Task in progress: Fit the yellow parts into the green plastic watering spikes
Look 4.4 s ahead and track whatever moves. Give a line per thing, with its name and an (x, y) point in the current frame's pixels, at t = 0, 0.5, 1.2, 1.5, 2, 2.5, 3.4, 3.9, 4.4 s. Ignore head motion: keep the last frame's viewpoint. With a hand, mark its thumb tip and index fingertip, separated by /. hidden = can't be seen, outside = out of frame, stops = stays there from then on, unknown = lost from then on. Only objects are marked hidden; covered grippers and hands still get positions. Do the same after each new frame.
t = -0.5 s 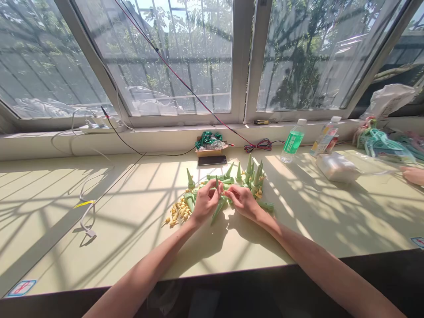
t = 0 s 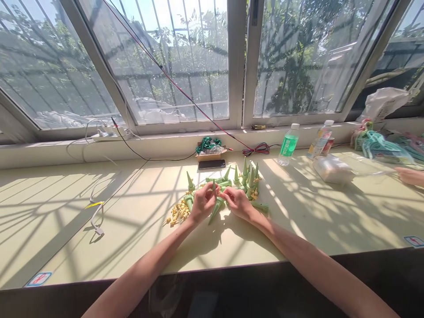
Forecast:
green plastic watering spike: (214, 186) (197, 173) (179, 183) (182, 187) stops
green plastic watering spike: (216, 209) (216, 209) (216, 209) (216, 209) (216, 209) (216, 210) (224, 217) (225, 212) (217, 197)
left hand: (220, 191)/(219, 191) (203, 174)/(203, 178) (188, 182)/(183, 188) (184, 182)/(180, 183) (214, 194)/(215, 195) (219, 199)/(219, 197) (219, 198)/(220, 199) (219, 194)/(221, 199) (223, 202)/(226, 188)
right hand: (222, 194)/(226, 201) (224, 191)/(225, 203) (223, 194)/(226, 206) (224, 193)/(227, 205) (225, 191)/(229, 200) (222, 200)/(221, 195) (223, 200)/(221, 197) (222, 199)/(220, 197) (225, 194)/(222, 189)

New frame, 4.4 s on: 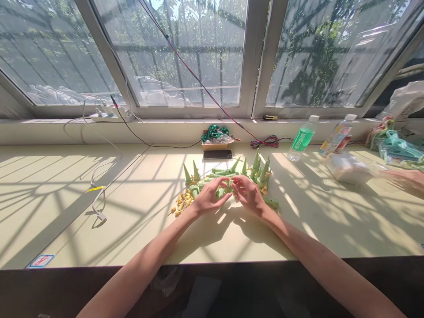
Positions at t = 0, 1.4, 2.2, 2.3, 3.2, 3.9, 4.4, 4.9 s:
green plastic watering spike: (225, 189) (222, 194) (218, 200) (218, 200) (218, 200) (226, 189) stops
left hand: (230, 194)/(234, 181) (218, 180)/(215, 174) (213, 175)/(209, 173) (213, 175)/(209, 173) (216, 178)/(211, 175) (224, 182)/(220, 179) (224, 181)/(220, 178) (221, 179)/(219, 180)
right hand: (233, 186)/(230, 181) (234, 187)/(231, 181) (222, 185)/(221, 189) (221, 184)/(220, 190) (224, 184)/(219, 190) (234, 183)/(230, 183) stops

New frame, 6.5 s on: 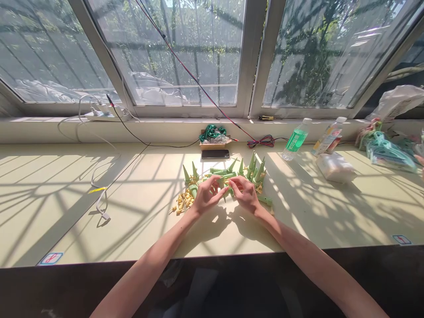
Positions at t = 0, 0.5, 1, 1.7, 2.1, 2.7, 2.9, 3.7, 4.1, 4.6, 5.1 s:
left hand: (227, 189)/(223, 181) (228, 191)/(223, 181) (228, 189)/(223, 182) (225, 186)/(220, 189) (225, 185)/(219, 189) (225, 189)/(223, 183) stops
right hand: (230, 183)/(228, 183) (229, 183)/(229, 188) (229, 182)/(233, 191) (228, 184)/(229, 194) (226, 187)/(228, 194) (229, 184)/(237, 194) (230, 184)/(238, 195) (228, 183)/(233, 190) (229, 184)/(232, 191) (229, 185)/(234, 196) (229, 184)/(236, 196)

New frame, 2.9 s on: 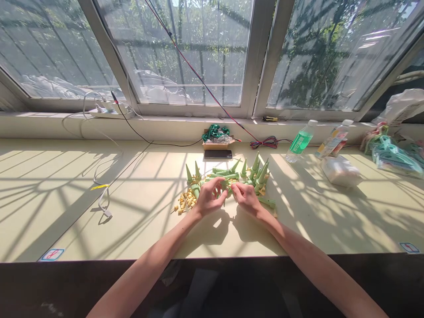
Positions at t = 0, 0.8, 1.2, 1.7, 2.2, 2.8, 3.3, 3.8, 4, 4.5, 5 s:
left hand: (226, 191)/(227, 182) (226, 190)/(226, 182) (228, 191)/(227, 181) (231, 193)/(227, 181) (232, 194)/(228, 183) (232, 194)/(230, 184) (231, 191)/(230, 186) (229, 189)/(227, 189) (228, 188)/(226, 191) (227, 185)/(226, 188) (229, 190)/(229, 185)
right hand: (233, 185)/(241, 196) (231, 184)/(235, 191) (232, 184)/(234, 192) (232, 185)/(237, 197) (232, 184)/(238, 197) (233, 183)/(240, 197) (233, 182)/(238, 199) (232, 184)/(237, 200) (231, 184)/(236, 201) (230, 186)/(230, 193) (232, 185)/(238, 196)

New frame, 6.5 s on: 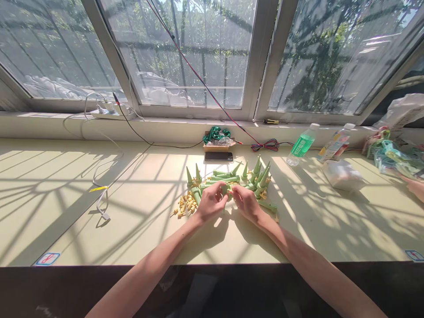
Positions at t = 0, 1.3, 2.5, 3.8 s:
right hand: (233, 191)/(233, 197) (235, 188)/(236, 199) (232, 192)/(229, 189) (233, 192)/(230, 190)

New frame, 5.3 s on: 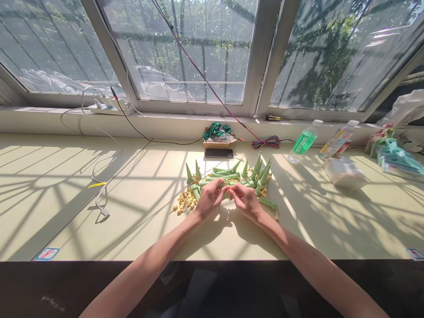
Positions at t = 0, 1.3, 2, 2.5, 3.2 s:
left hand: (228, 187)/(226, 187) (229, 190)/(230, 178) (229, 187)/(229, 178) (230, 189)/(230, 180) (230, 190)/(232, 181)
right hand: (229, 191)/(231, 196) (233, 186)/(232, 191) (233, 187)/(229, 183) (234, 187)/(230, 189) (235, 185)/(237, 196)

